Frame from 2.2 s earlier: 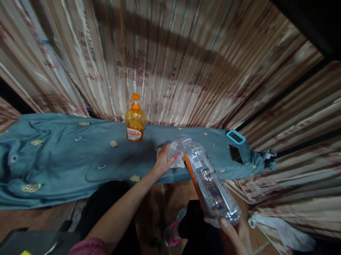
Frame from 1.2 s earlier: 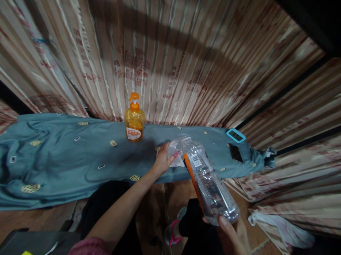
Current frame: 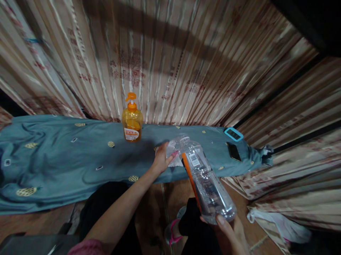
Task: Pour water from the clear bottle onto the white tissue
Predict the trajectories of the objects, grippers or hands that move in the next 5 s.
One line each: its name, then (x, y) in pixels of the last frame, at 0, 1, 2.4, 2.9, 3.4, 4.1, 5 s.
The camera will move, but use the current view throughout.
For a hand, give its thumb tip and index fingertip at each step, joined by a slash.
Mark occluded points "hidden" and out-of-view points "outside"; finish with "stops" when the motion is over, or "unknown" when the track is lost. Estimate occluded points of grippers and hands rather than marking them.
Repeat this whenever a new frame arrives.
right hand: (217, 212)/(214, 199) (219, 219)/(214, 203) (216, 215)/(214, 199) (216, 215)/(214, 198) (216, 221)/(215, 201) (215, 215)/(214, 200) (215, 215)/(213, 202)

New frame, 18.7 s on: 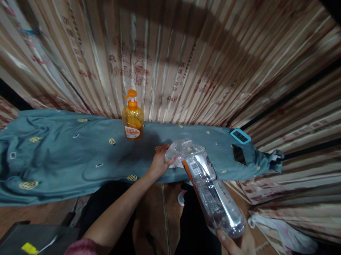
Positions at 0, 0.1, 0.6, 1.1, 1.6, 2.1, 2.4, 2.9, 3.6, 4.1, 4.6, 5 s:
right hand: (213, 226)/(224, 204) (214, 225)/(223, 204) (216, 222)/(223, 204) (219, 220)/(222, 203) (217, 219)/(222, 204) (215, 220)/(222, 204) (215, 220)/(221, 203) (215, 217)/(220, 199) (222, 218)/(220, 199) (224, 217)/(224, 196) stops

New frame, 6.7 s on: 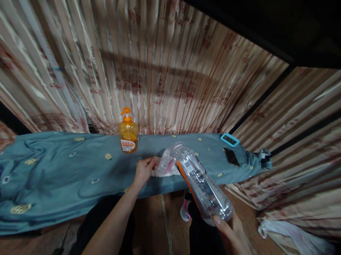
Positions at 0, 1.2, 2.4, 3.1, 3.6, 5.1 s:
clear plastic bottle with orange label: (202, 184) (206, 186) stops
left hand: (157, 156)/(157, 165) (167, 166)/(165, 156) stops
right hand: (216, 209)/(215, 199) (216, 213)/(217, 196) (219, 213)/(222, 197) (221, 214)/(222, 200) (220, 213)/(222, 200) (218, 214)/(221, 196)

